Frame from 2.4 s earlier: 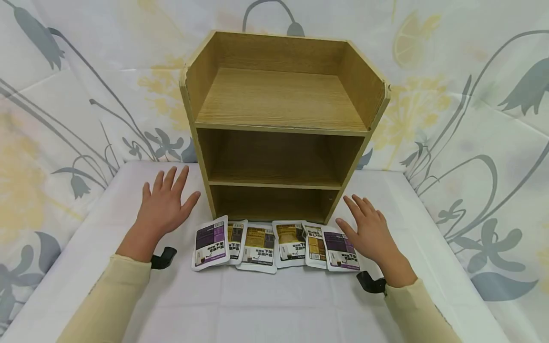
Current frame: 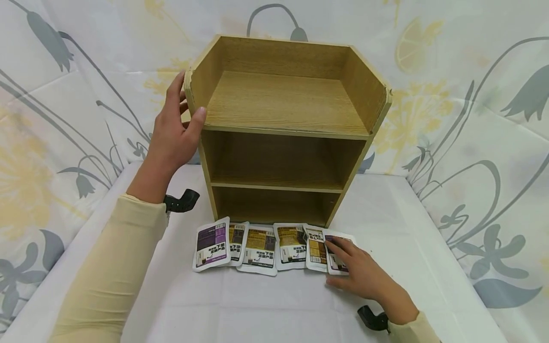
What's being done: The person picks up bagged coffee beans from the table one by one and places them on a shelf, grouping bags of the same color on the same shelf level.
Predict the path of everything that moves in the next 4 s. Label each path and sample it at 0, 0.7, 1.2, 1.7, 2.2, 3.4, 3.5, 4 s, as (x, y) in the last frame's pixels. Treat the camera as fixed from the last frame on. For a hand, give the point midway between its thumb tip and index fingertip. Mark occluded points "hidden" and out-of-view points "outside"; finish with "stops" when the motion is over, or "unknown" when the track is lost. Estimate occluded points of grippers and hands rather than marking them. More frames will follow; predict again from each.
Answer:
purple and white coffee bag: (341, 253) (341, 254) (340, 250) (338, 240) (333, 229) (324, 185) (324, 179) (333, 148)
left hand: (199, 90) (204, 92) (208, 102) stops
right hand: (327, 259) (329, 258) (336, 252) (340, 239) (339, 229) (335, 192) (334, 186) (342, 158)

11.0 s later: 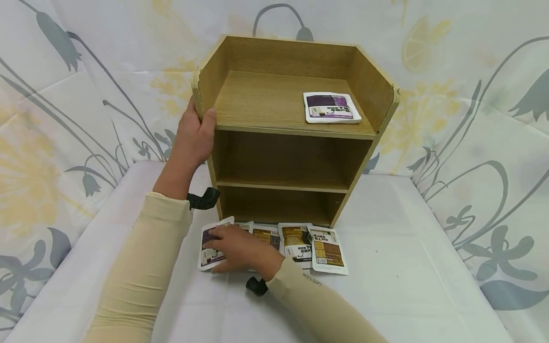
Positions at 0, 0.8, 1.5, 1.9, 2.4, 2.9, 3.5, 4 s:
purple and white coffee bag: (216, 244) (216, 245) (220, 241) (225, 239) (232, 234) (236, 229) (244, 222) (256, 211)
right hand: (212, 258) (212, 257) (222, 247) (228, 239) (238, 231) (245, 228) (257, 222) (271, 212)

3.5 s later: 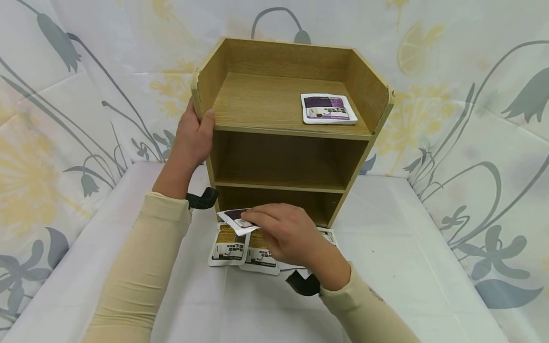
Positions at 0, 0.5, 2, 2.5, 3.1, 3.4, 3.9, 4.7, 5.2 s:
purple and white coffee bag: (242, 220) (254, 209) (269, 165) (270, 150) (271, 138) (271, 132) (268, 122) (262, 110) (258, 107)
right hand: (255, 221) (269, 211) (279, 173) (274, 162) (275, 144) (276, 140) (266, 134) (256, 119) (254, 116)

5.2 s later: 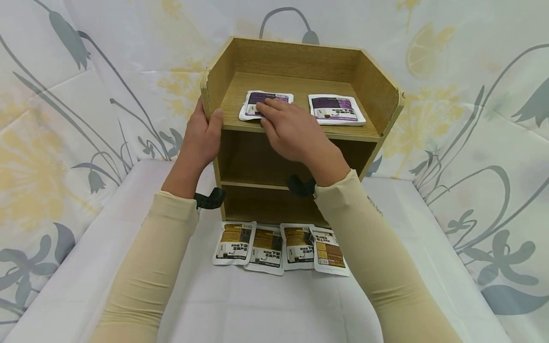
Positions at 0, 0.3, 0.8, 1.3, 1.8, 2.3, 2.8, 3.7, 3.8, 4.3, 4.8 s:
right hand: (262, 116) (261, 114) (262, 113) (271, 129) (281, 146) (292, 168) (303, 188) (316, 214) (316, 217) (318, 232) (321, 242)

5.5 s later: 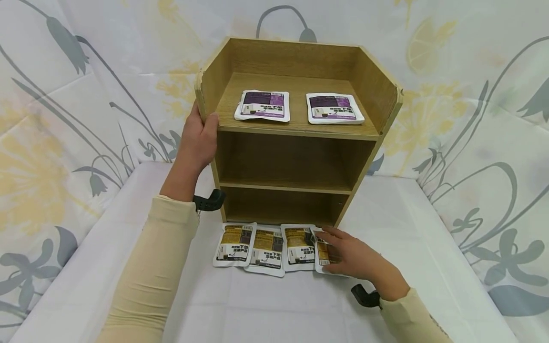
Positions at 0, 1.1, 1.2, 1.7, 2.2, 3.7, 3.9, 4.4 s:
brown and white coffee bag: (330, 252) (331, 247) (331, 245) (325, 235) (323, 231) (317, 218) (316, 213) (319, 200)
right hand: (321, 252) (328, 251) (329, 249) (330, 237) (333, 232) (331, 220) (332, 216) (335, 205)

